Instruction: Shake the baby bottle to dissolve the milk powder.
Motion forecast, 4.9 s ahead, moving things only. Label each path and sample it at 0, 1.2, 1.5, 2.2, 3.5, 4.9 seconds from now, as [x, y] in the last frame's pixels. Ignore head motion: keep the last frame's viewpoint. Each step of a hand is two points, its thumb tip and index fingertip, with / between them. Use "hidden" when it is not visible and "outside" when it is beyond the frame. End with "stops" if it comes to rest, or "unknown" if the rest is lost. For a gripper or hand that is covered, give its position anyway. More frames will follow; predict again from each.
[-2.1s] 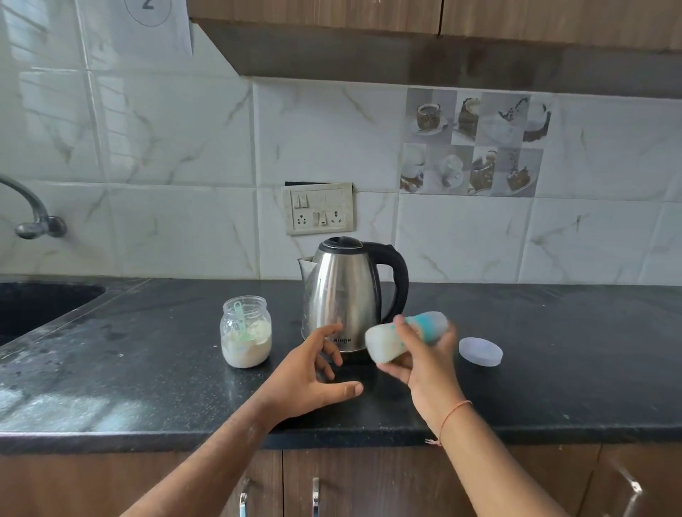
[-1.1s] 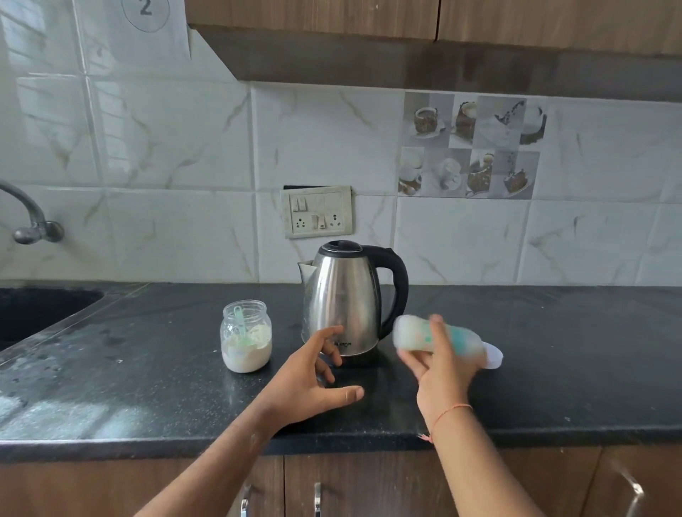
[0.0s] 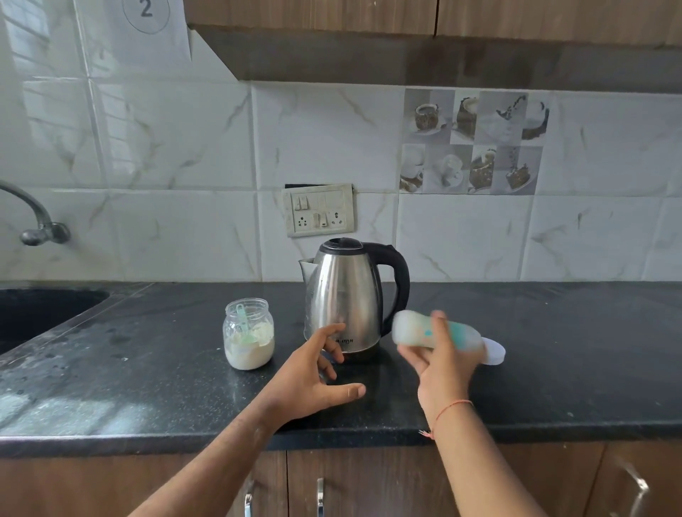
baby bottle with blue collar: [437, 335] [417, 337] [402, 347] [465, 338] [376, 352] [428, 318]
left hand: [363, 388]/[344, 326] [363, 393]/[348, 333] [364, 392]/[349, 333] [365, 393]/[350, 334] [368, 389]/[359, 359] [351, 364]/[351, 351]
right hand: [434, 312]/[454, 321] [429, 311]/[441, 320] [428, 312]/[441, 319] [458, 315]/[471, 330] [359, 365]/[380, 320] [443, 333]/[467, 298]

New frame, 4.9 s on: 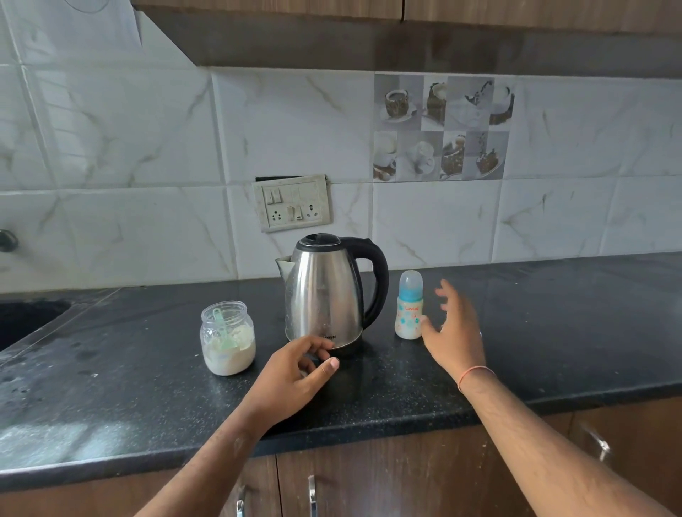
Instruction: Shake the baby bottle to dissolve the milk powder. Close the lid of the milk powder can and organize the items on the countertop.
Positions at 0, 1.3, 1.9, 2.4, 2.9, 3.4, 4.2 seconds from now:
clear milk powder jar: [228, 340] [311, 353] [322, 351] stops
pale lavender jar lid: hidden [390, 363] [329, 313] [311, 328] stops
left hand: [336, 360]/[334, 347] [341, 389]/[308, 348] [351, 385]/[322, 340] stops
right hand: [423, 321]/[444, 285] [387, 384]/[387, 321] [340, 334]/[329, 280] [316, 339]/[299, 312] [298, 325]/[295, 304] [304, 315]/[313, 314] [304, 312]/[307, 305]

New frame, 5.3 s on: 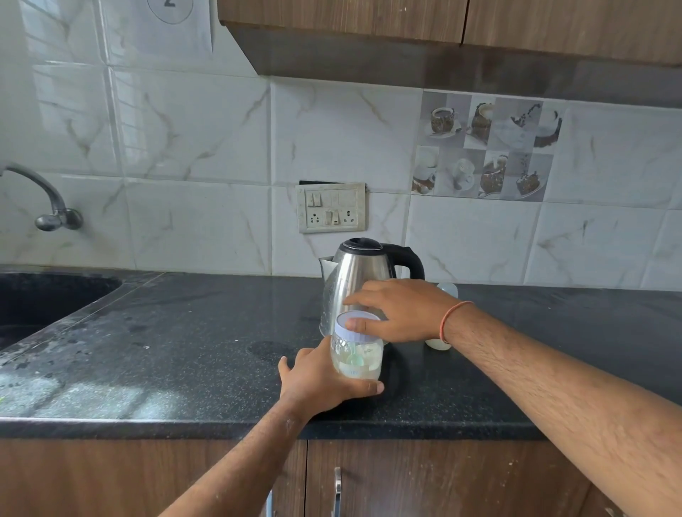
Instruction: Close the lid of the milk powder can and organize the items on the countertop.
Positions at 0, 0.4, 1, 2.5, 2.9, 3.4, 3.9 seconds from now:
clear milk powder jar: [357, 350] [355, 352] [304, 340] [284, 317] stops
pale lavender jar lid: [358, 325] [353, 326] [304, 314] [283, 293] stops
left hand: [385, 381]/[353, 338] [381, 383]/[351, 343] [329, 367]/[283, 338] [304, 336]/[264, 323] [318, 324]/[288, 284] [362, 342]/[354, 295] [359, 350]/[345, 307]
right hand: [348, 320]/[344, 302] [338, 337]/[342, 317] [429, 337]/[442, 325] [439, 341]/[453, 322] [417, 339]/[444, 300] [370, 341]/[382, 300] [374, 348]/[384, 309]

